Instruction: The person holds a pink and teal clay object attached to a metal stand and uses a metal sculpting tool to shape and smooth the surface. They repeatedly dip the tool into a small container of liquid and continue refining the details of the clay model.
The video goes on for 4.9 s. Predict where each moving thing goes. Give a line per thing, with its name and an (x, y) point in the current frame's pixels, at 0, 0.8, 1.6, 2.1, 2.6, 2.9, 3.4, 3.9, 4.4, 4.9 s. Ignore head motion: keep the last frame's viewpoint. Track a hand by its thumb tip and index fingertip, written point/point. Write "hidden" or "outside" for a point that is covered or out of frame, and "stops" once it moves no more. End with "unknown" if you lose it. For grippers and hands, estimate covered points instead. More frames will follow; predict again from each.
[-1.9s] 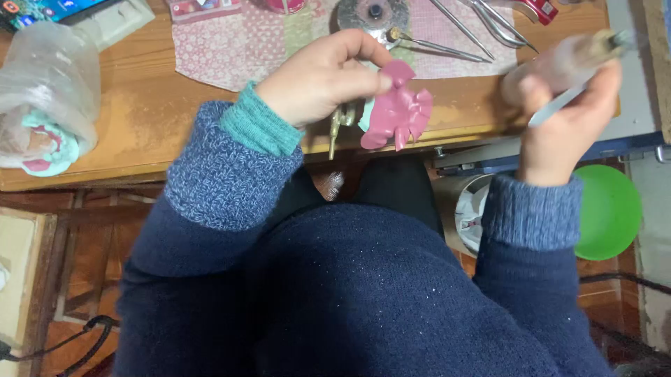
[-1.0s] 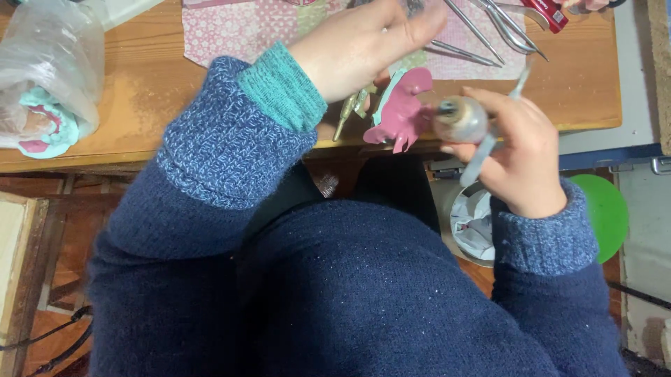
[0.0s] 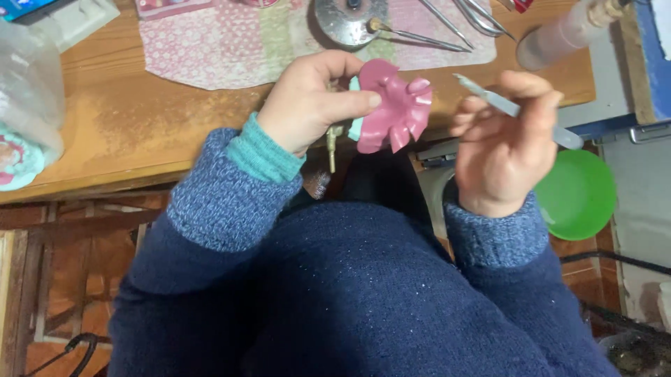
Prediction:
pink and teal model on metal stand: (388, 107) (377, 112) (377, 108) (374, 115) (372, 142) (370, 161) (369, 178) (366, 137) (359, 120) (356, 98)
flat metal sculpting tool: (516, 110) (405, 173) (406, 177) (409, 180) (450, 176) (464, 179) (477, 175) (604, 107) (568, 79) (460, 144)
translucent plastic bottle with nozzle: (566, 36) (566, 36) (566, 36) (566, 36) (566, 36) (566, 36) (566, 36) (566, 36) (558, 37) (416, 115)
left hand: (374, 100)/(377, 80) (370, 110)/(365, 90) (367, 108)/(356, 90) (369, 112)/(365, 94) (366, 130)/(366, 113) (367, 150)/(366, 132) (363, 166)/(366, 147) (357, 129)/(357, 105) (350, 111)/(338, 74) (357, 106)/(332, 45)
right hand: (566, 105)/(513, 89) (381, 142)/(400, 154) (381, 133)/(396, 148) (385, 140)/(399, 156) (406, 151)/(425, 159) (412, 166)/(433, 168) (420, 176)/(447, 174) (563, 88)/(579, 84) (530, 63)/(582, 62) (403, 143)/(458, 128)

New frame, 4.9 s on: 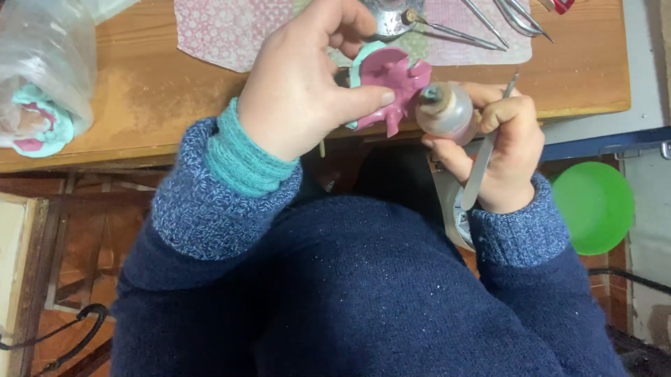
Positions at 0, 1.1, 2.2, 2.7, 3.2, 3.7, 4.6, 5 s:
pink and teal model on metal stand: (388, 87) (391, 96) (389, 85) (388, 86) (388, 89) (387, 96) (388, 132) (383, 124)
flat metal sculpting tool: (489, 143) (625, 99) (436, 161) (431, 158) (433, 167) (437, 161) (532, 160) (455, 148)
translucent plastic bottle with nozzle: (446, 110) (618, 51) (604, 49) stops
left hand: (388, 95)/(369, 29) (379, 87)/(364, 67) (386, 85)/(341, 70) (386, 83)/(343, 77) (385, 86)/(341, 78) (384, 91)/(342, 78) (382, 127)/(356, 107) (390, 118)/(356, 101)
right hand: (428, 138)/(489, 126) (592, 71)/(645, 74) (405, 115)/(435, 129) (404, 106)/(426, 121) (402, 105)/(423, 122) (407, 110)/(428, 129) (454, 151)/(476, 138) (410, 110)/(442, 126)

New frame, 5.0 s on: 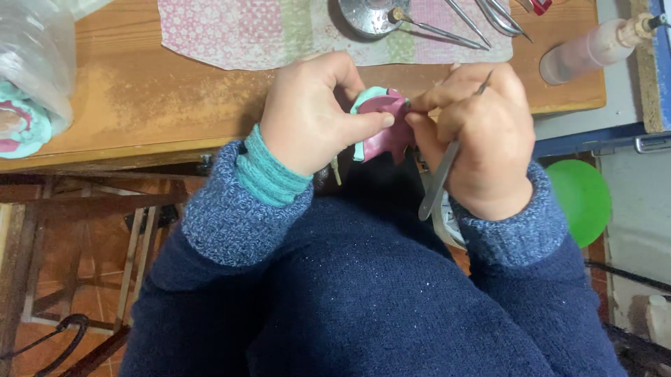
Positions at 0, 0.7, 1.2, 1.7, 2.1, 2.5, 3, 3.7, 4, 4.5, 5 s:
pink and teal model on metal stand: (381, 124) (399, 126) (398, 118) (394, 110) (392, 106) (394, 106) (382, 105) (412, 109) (417, 104) (414, 97) (411, 95)
flat metal sculpting tool: (454, 149) (588, 195) (614, 105) (506, 161) (488, 164) (514, 168) (600, 88) (550, 127) (509, 174) (459, 178) (456, 175)
translucent plastic bottle with nozzle: (592, 49) (592, 49) (592, 49) (480, 121) (450, 128) (491, 122) (603, 44) (581, 53) stops
left hand: (387, 118)/(353, 100) (400, 119)/(371, 101) (394, 117)/(369, 103) (384, 105)/(361, 72) (392, 109)/(357, 61) (388, 104)/(364, 57) (374, 103)/(377, 50) (408, 105)/(415, 73) (408, 104)/(397, 72) (407, 111)/(403, 69) (404, 110)/(396, 75)
right hand: (408, 110)/(442, 127) (578, 187)/(593, 191) (590, 76)/(644, 87) (457, 144)/(520, 127) (434, 153)/(490, 142) (464, 144)/(519, 137) (570, 64)/(618, 71) (565, 103)/(530, 115) (452, 135)/(476, 125) (419, 128)/(452, 147) (416, 124)/(448, 142)

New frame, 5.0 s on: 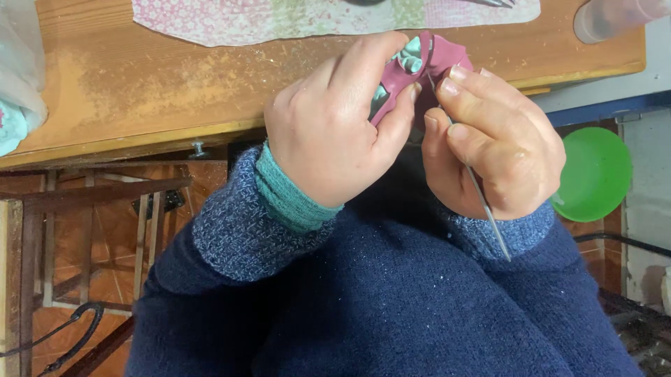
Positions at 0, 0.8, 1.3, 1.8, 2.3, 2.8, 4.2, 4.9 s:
pink and teal model on metal stand: (417, 71) (418, 87) (416, 109) (420, 141) (411, 126) (412, 107) (413, 86) (399, 84)
flat metal sculpting tool: (469, 170) (488, 174) (542, 176) (580, 162) (528, 147) (537, 131) (555, 141) (589, 128)
translucent plastic bottle with nozzle: (619, 15) (619, 15) (619, 15) (619, 15) (619, 15) (619, 15) (522, 99) (563, 72)
left hand: (409, 89)/(399, 47) (408, 95)/(403, 50) (408, 115)/(404, 79) (405, 142)/(421, 102) (416, 123)/(415, 84) (410, 120)/(399, 90) (428, 66)/(406, 44) (406, 59)/(400, 31)
right hand: (423, 106)/(461, 131) (431, 119)/(475, 139) (465, 155)/(498, 149) (499, 164)/(516, 152) (451, 117)/(506, 115) (462, 91)/(528, 92) (490, 131)/(557, 116) (525, 110)/(591, 100)

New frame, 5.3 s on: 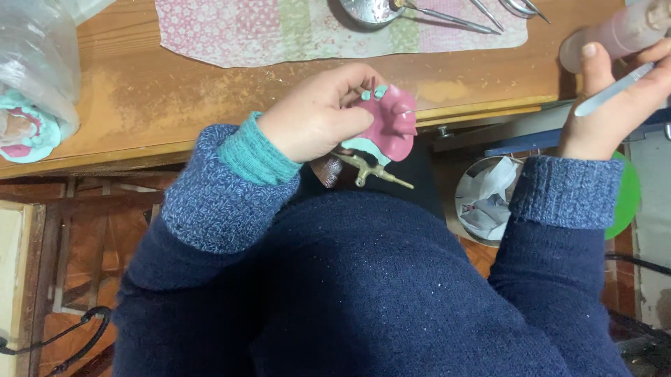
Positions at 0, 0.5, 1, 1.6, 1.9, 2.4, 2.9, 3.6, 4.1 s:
pink and teal model on metal stand: (383, 125) (385, 130) (385, 112) (385, 97) (386, 94) (387, 104) (388, 113) (396, 135) (396, 142)
flat metal sculpting tool: (624, 84) (579, 164) (485, 162) (430, 173) (418, 174) (431, 175) (445, 177) (494, 175) (532, 126)
translucent plastic bottle with nozzle: (615, 36) (596, 30) stops
left hand: (371, 118)/(388, 94) (379, 130)/(385, 98) (378, 112)/(366, 77) (384, 106)/(371, 78) (383, 102)/(368, 76) (386, 111)/(370, 89) (386, 119)/(374, 93) (389, 134)/(386, 106) (385, 140)/(388, 110)
right hand: (590, 50)/(628, 50) (571, 144)/(560, 100) (452, 126)/(459, 114) (394, 128)/(418, 143) (387, 127)/(410, 148) (395, 128)/(418, 146) (404, 137)/(427, 150) (437, 155)/(458, 154) (501, 90)/(495, 74)

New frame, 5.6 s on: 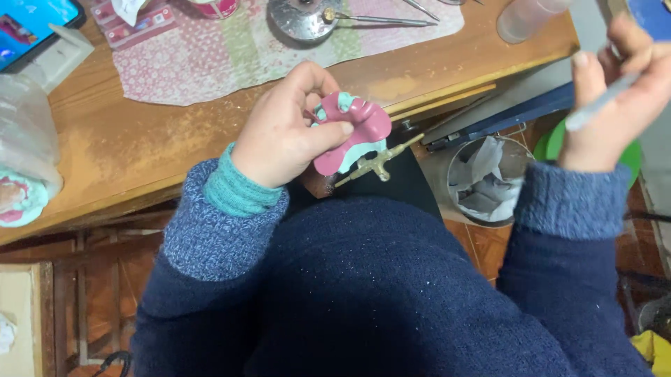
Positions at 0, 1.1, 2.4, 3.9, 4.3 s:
pink and teal model on metal stand: (351, 132) (343, 121) (351, 123) (357, 139) (359, 149)
flat metal sculpting tool: (608, 97) (442, 144) (489, 123) (431, 169) (446, 165)
translucent plastic bottle with nozzle: (529, 15) (393, 130) (494, 28) stops
left hand: (345, 128)/(337, 101) (336, 112)/(324, 83) (341, 118)/(342, 104) (350, 133)/(347, 115) (356, 144)/(350, 127)
right hand: (584, 74)/(615, 78) (391, 149)/(436, 131) (503, 108)/(466, 103) (382, 146)/(412, 148) (392, 149)/(423, 147)

